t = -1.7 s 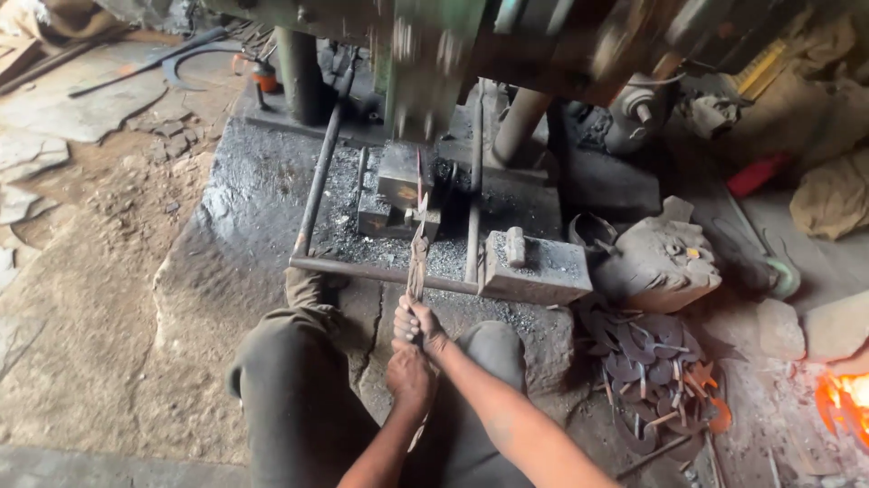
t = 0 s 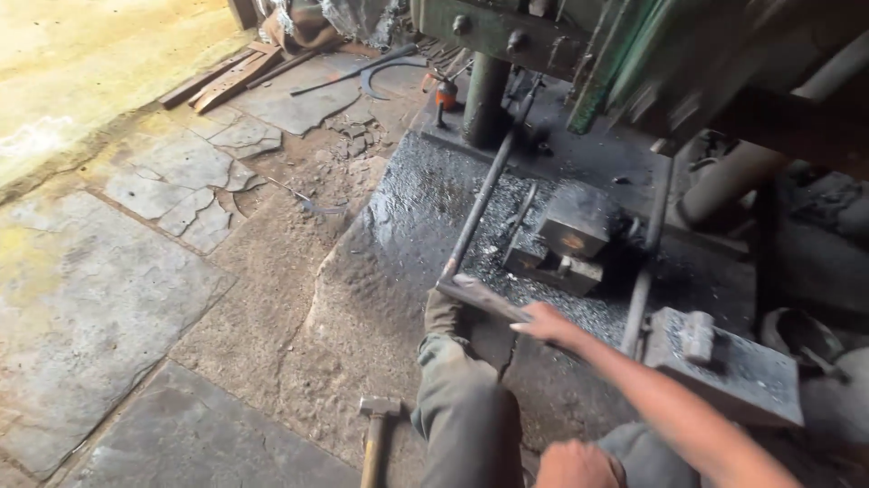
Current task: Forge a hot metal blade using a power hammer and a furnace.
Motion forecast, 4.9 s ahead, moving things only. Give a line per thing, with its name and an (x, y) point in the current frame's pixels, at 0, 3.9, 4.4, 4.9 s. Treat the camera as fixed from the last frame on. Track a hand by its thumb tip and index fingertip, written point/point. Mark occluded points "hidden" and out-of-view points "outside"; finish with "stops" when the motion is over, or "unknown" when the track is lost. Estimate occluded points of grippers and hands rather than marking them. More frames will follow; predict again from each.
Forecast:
long metal tongs: (500, 306) outside outside outside
right hand: (512, 327)/(519, 325) outside outside outside

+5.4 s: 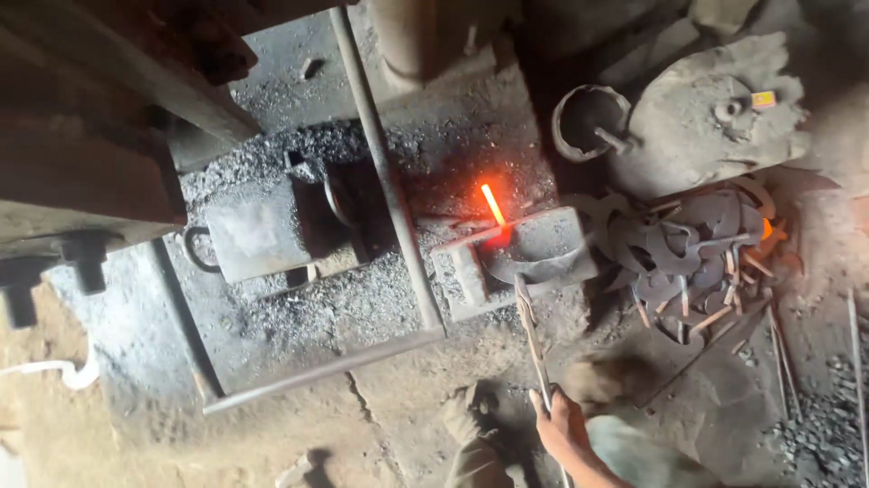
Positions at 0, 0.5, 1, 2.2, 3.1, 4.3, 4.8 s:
long metal tongs: (539, 363) (590, 364) (415, 422) (325, 373) (322, 368) (360, 405) (381, 410)
sickle blade with glowing tang: (506, 247) (609, 249) (343, 347) (237, 306) (256, 309) (299, 346) (328, 352)
right hand: (533, 393)/(544, 398) (572, 369)/(570, 381) (401, 412)/(425, 434) (338, 377)/(332, 409) (335, 382)/(337, 404) (375, 410)/(373, 435) (390, 427)/(396, 446)

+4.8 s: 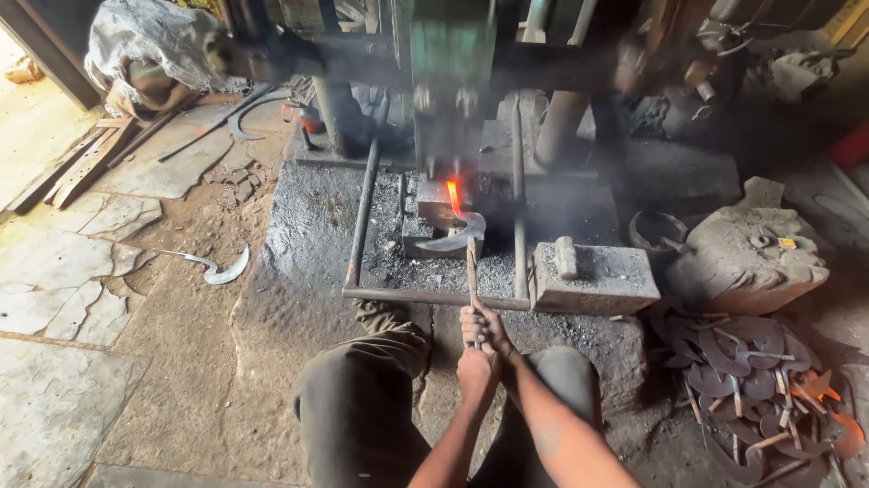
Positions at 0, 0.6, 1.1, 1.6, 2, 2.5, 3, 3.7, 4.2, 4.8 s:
sickle blade with glowing tang: (466, 224) (455, 204) (456, 200) (469, 214) (468, 214) (463, 198) (473, 211) (456, 198) (466, 220) (467, 213)
left hand: (488, 345)/(480, 356) (480, 333)/(489, 367) (479, 335)/(489, 368) (477, 336)/(470, 352) (476, 336)/(468, 351) (482, 332)/(492, 364) (485, 331)/(489, 352) (480, 332)/(500, 358) (482, 336)/(472, 351) (479, 331)/(472, 347)
right hand: (476, 293)/(474, 309) (459, 301)/(470, 317) (459, 301)/(470, 318) (471, 286)/(471, 305) (470, 285)/(468, 304) (463, 298)/(474, 313) (471, 290)/(477, 306) (460, 300)/(470, 315) (472, 287)/(473, 305) (473, 280)/(471, 299)

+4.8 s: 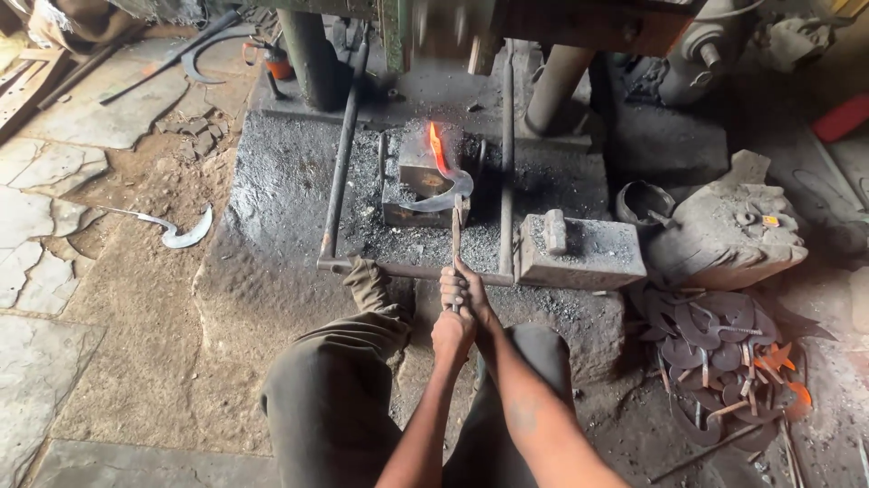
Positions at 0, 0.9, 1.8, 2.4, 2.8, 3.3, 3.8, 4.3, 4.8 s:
sickle blade with glowing tang: (454, 183) (457, 185) (435, 164) (449, 177) (441, 171) (452, 191) (448, 165) (457, 185) (444, 163)
left hand: (464, 307)/(457, 322) (468, 313)/(466, 333) (459, 305)/(478, 331) (463, 315)/(470, 345) (460, 311)/(479, 337) (463, 314)/(456, 335) (464, 308)/(476, 341) (460, 310)/(453, 328) (464, 308)/(480, 331)
right hand: (459, 254)/(457, 274) (454, 266)/(457, 284) (440, 271)/(451, 284) (448, 269)/(454, 288) (441, 274)/(451, 291) (456, 264)/(459, 286) (443, 271)/(455, 288) (456, 258)/(457, 278) (441, 271)/(451, 288)

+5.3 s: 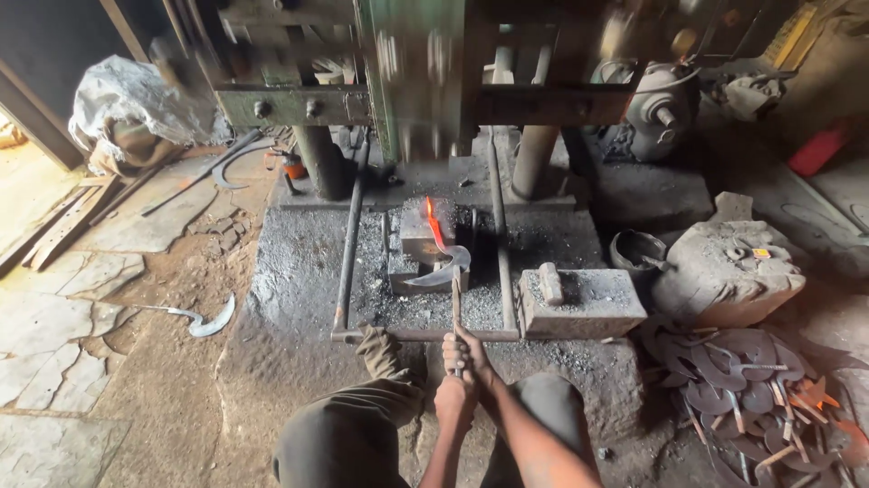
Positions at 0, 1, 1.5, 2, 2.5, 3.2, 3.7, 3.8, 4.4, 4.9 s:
sickle blade with glowing tang: (451, 253) (452, 259) (451, 238) (461, 256) (453, 251) (453, 255) (441, 242) (439, 239) (451, 260) (441, 246)
left hand: (468, 370)/(462, 390) (472, 373)/(470, 391) (484, 366)/(497, 396) (481, 371)/(490, 394) (477, 375)/(489, 405) (470, 366)/(470, 391) (471, 371)/(487, 391) (469, 375)/(488, 381) (471, 380)/(464, 402) (479, 384)/(490, 386)
right hand: (457, 322)/(463, 342) (459, 323)/(464, 342) (459, 331)/(472, 348) (461, 329)/(472, 348) (458, 331)/(467, 349) (458, 320)/(463, 339) (446, 332)/(456, 347) (445, 337)/(453, 352) (458, 329)/(462, 349) (447, 341)/(459, 358)

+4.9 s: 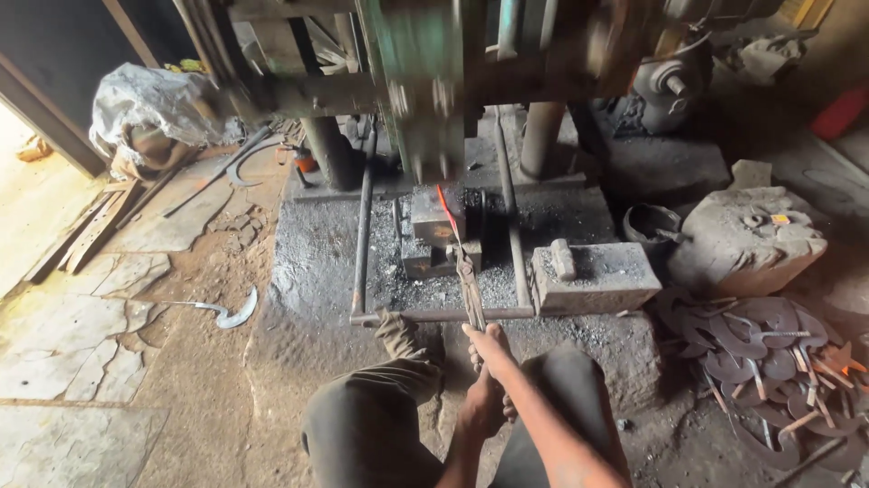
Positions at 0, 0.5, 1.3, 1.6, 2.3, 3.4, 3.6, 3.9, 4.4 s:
sickle blade with glowing tang: (454, 228) (461, 247) (453, 215) (463, 237) (453, 226) (453, 226) (452, 218) (463, 244) (459, 240)
left hand: (497, 366)/(509, 367) (485, 358)/(490, 387) (489, 357)/(503, 362) (490, 360)/(492, 378) (493, 362)/(510, 362) (486, 351)/(504, 372) (493, 359)/(505, 369) (486, 358)/(493, 385) (488, 367)/(497, 396)
right hand: (464, 324)/(476, 341) (471, 316)/(477, 335) (461, 314)/(471, 330) (473, 306)/(479, 325) (464, 324)/(477, 338) stops

